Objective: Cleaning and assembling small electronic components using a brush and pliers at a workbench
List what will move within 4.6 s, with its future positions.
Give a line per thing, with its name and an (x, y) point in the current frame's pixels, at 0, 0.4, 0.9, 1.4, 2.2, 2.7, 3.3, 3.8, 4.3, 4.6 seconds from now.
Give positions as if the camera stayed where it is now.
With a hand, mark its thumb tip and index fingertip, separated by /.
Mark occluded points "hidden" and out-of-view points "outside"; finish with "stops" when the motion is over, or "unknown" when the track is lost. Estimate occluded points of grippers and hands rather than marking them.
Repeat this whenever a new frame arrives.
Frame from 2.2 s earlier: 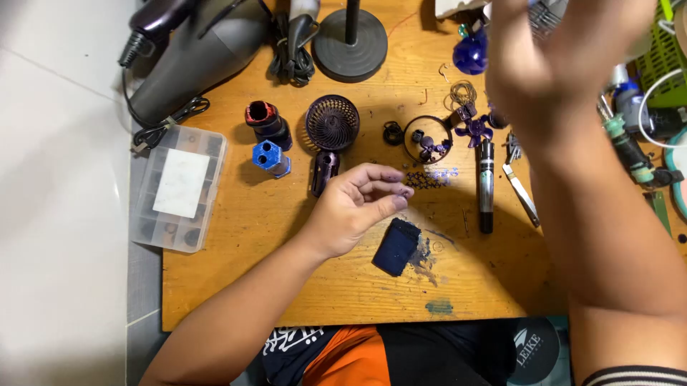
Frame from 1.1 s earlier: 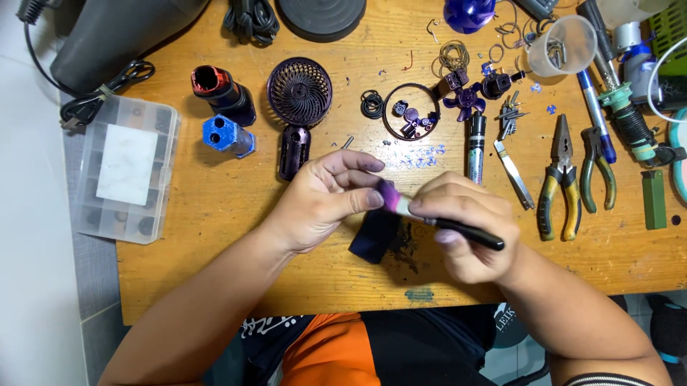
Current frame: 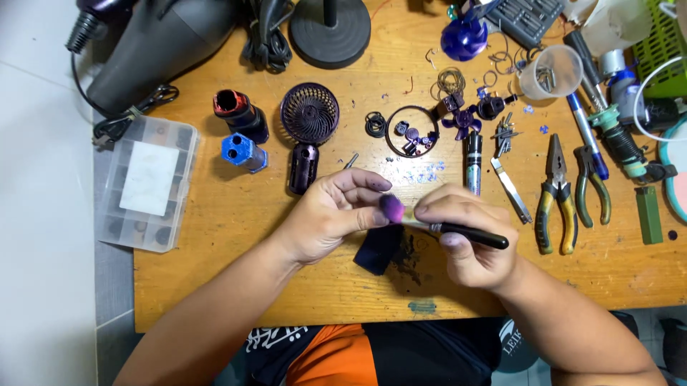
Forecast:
purple-bristled brush with black handle: (442, 227) (462, 225) (452, 233) (443, 230) (439, 251) (442, 242) (458, 222) (438, 224) (449, 219) (438, 223)
left hand: (386, 216)/(386, 186) (382, 210)/(383, 183) (383, 212)/(382, 183) (385, 213)/(384, 184) (387, 219)/(386, 187) (386, 219)/(386, 188) (387, 218)/(385, 175) (384, 210)/(385, 169) (387, 214)/(395, 186) (388, 221)/(394, 189)
right hand: (457, 237)/(425, 220) (469, 230)/(434, 216) (464, 238)/(427, 222) (447, 234)/(424, 222) (441, 258)/(420, 244) (446, 250)/(424, 237) (463, 227)/(439, 209) (443, 225)/(423, 213) (440, 217)/(427, 209) (427, 219)/(419, 210)

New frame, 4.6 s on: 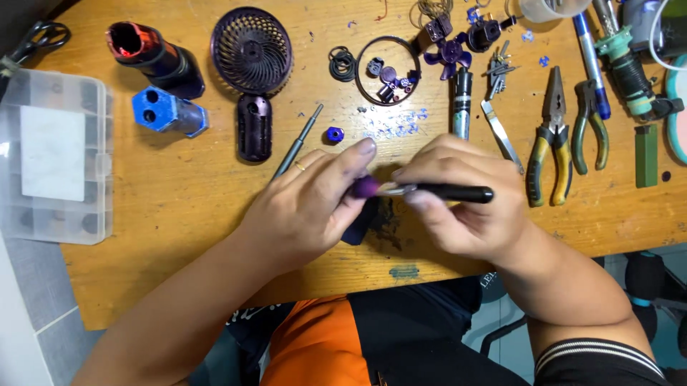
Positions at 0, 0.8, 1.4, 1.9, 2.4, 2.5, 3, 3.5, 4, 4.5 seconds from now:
purple-bristled brush with black handle: (421, 191) (452, 122) (452, 122) (453, 121) (451, 118) (451, 117) (447, 130) (411, 145) (395, 153) (393, 158)
tiny motor rotor with metal shaft: hidden (371, 213) (357, 210) (358, 205) (359, 199) hidden hidden hidden hidden hidden
left hand: (361, 187)/(365, 150) (366, 225)/(393, 187) (358, 220)/(379, 187) (355, 216)/(376, 179) (357, 215)/(375, 177) (359, 217)/(376, 180) (365, 223)/(356, 202) (361, 230)/(349, 193) (360, 232)/(345, 196) (360, 232)/(343, 198)
right hand: (407, 187)/(398, 175) (434, 181)/(438, 159) (436, 186)/(442, 163) (438, 190)/(444, 161) (438, 186)/(443, 161) (438, 186)/(444, 160) (446, 187)/(444, 183) (384, 202)/(389, 201) (371, 205)/(377, 205) (374, 206)/(373, 206)

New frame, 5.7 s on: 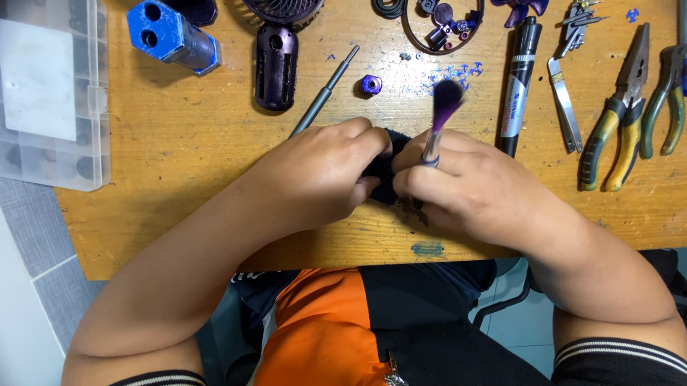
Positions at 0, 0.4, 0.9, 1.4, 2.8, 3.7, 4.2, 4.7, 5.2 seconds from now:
purple-bristled brush with black handle: (432, 152) (433, 147) (426, 145) (508, 155) (481, 159) stops
yellow-handled needle-nose pliers: (623, 106) (623, 106) (623, 106) (623, 106) (558, 160) (418, 183) (416, 187) (408, 184) (422, 186)
left hand: (367, 181)/(368, 163) (361, 185)/(362, 169) (365, 177)/(368, 171) (385, 165)/(380, 170) (391, 168)/(389, 163) (382, 167)/(384, 169) (383, 172)/(380, 171) stops
right hand: (415, 185)/(406, 185) (413, 180)/(406, 182) (412, 187)/(414, 185) (461, 200)/(478, 193) (537, 204)/(580, 149) (407, 226)/(443, 171) (398, 228)/(440, 172) (401, 224)/(441, 166) (404, 230)/(445, 171)

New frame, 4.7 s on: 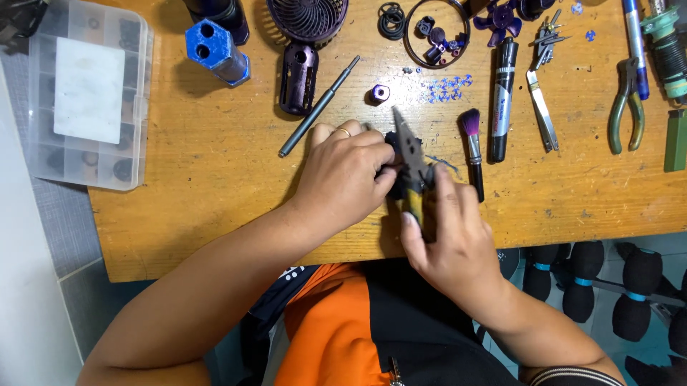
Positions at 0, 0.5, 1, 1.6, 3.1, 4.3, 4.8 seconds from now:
yellow-handled needle-nose pliers: (414, 177) (426, 178) (426, 179) (418, 179) (579, 131) (585, 132) (585, 132)
tiny motor rotor with metal shaft: (393, 165) (399, 164) (398, 164) hidden (383, 141) (412, 152) (414, 154)
left hand: (389, 171)/(388, 168) (394, 171)/(391, 169) (395, 170)/(390, 169) (389, 171)/(389, 171) (378, 144)/(383, 139) (407, 162)/(415, 145) (408, 163)/(415, 146)
right hand: (409, 215)/(442, 160) (412, 220)/(445, 165) (419, 225)/(451, 169) (415, 223)/(444, 165) (557, 165)/(604, 129) (416, 167)/(418, 136) (423, 164)/(420, 145)

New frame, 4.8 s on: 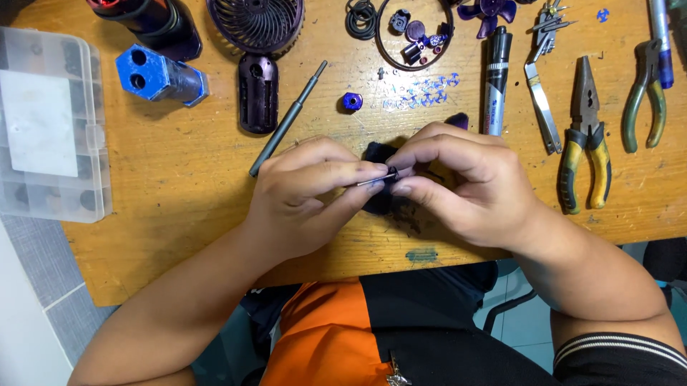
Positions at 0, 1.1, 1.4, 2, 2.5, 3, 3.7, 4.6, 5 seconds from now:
blue hexagonal block with two holes: (159, 77) (159, 77) (159, 77) (159, 77) (159, 77) (153, 79) (367, 104) (403, 170) (387, 168)
dark navy folded cloth: (380, 179) (383, 177) (381, 176) (385, 179) (392, 184) (357, 237) stops
tiny motor rotor with metal shaft: (384, 177) (370, 196) (368, 186) (377, 174) hidden hidden hidden hidden (342, 158)
left hand: (379, 186)/(384, 169) (364, 201)/(361, 194) (366, 196)/(368, 181) (361, 186)/(365, 176) (368, 187)/(372, 177) (370, 196)/(376, 180) (357, 191)/(367, 175) (352, 171)/(357, 161) (332, 156)/(336, 156)
right hand: (394, 188)/(392, 166) (396, 163)/(394, 139) (394, 162)/(393, 142) (373, 227)/(382, 163) (419, 208)/(392, 163) (205, 123)/(136, 52) (355, 138)/(376, 45) (401, 193)/(432, 149) (384, 184)/(395, 151)

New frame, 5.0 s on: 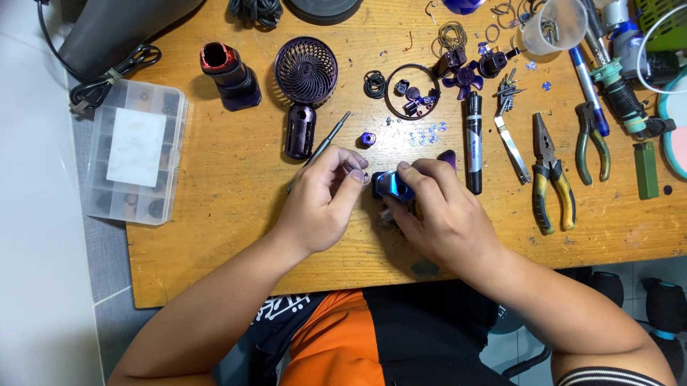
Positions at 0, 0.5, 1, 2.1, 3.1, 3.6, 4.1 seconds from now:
blue hexagonal block with two holes: (396, 186) (400, 188) (407, 174) stops
tiny motor rotor with metal shaft: (363, 175) (364, 175) (358, 169) (403, 180) (404, 186) stops
left hand: (356, 172)/(359, 173) (355, 172)/(361, 173) (350, 172)/(356, 172) (391, 180)/(395, 180) (389, 181)/(400, 189) stops
right hand: (394, 198)/(403, 169) (392, 208)/(411, 150) (403, 219)/(444, 155) (403, 193)/(411, 174) (407, 194)/(406, 175) (402, 197)/(410, 171) (401, 198)/(409, 172)

